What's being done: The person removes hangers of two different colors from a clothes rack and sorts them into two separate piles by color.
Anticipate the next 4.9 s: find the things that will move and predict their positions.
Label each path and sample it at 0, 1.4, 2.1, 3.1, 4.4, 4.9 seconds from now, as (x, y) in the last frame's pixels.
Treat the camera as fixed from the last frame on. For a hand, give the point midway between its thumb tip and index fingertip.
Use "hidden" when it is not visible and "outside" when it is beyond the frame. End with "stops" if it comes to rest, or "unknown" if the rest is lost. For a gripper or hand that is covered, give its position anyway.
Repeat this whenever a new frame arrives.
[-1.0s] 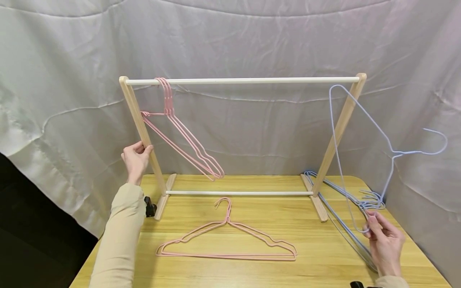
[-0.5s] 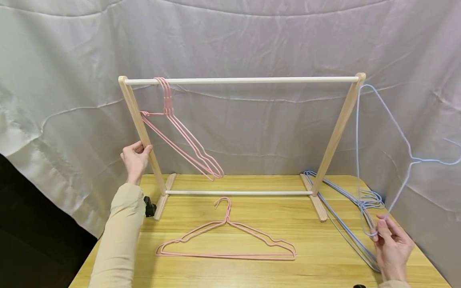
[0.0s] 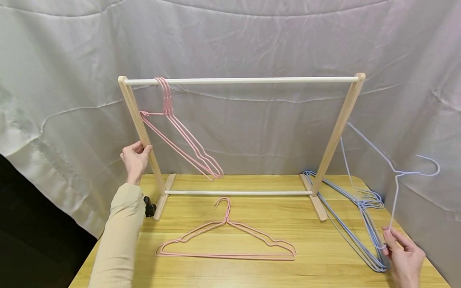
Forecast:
blue wire hanger: (380, 181) (358, 214) (356, 215) (357, 216) hidden hidden
right hand: (385, 228) (378, 240) (385, 245) (249, 176) (206, 155) (208, 154)

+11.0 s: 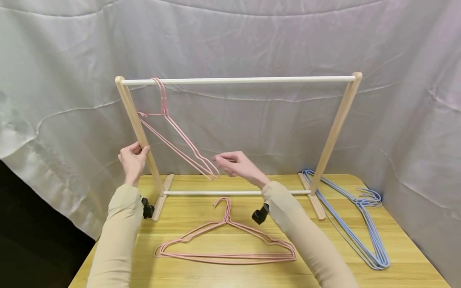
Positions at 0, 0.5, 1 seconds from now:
right hand: (217, 161) (202, 157) (202, 157)

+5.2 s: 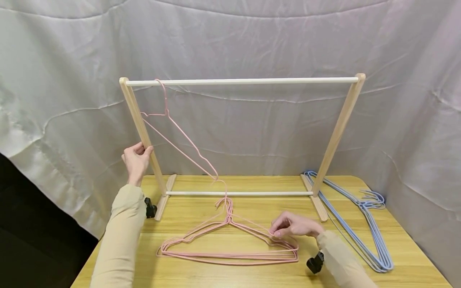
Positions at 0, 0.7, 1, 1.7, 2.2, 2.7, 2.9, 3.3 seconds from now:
pink wire hanger: (230, 230) (230, 240) stops
right hand: (274, 236) (275, 242) (273, 231) (209, 159) (201, 157) (200, 157) (201, 156) (203, 154)

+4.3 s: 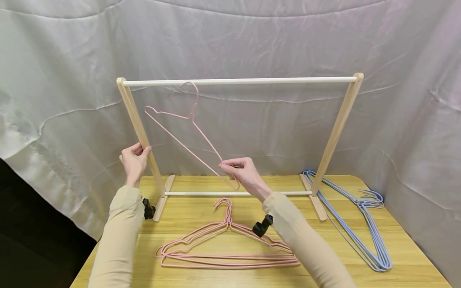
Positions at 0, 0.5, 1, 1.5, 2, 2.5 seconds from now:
pink wire hanger: (192, 138) (208, 152) (219, 163) (226, 184) (230, 209) (229, 232)
right hand: (221, 166) (236, 178) (250, 190) (262, 206) (272, 223) (274, 238)

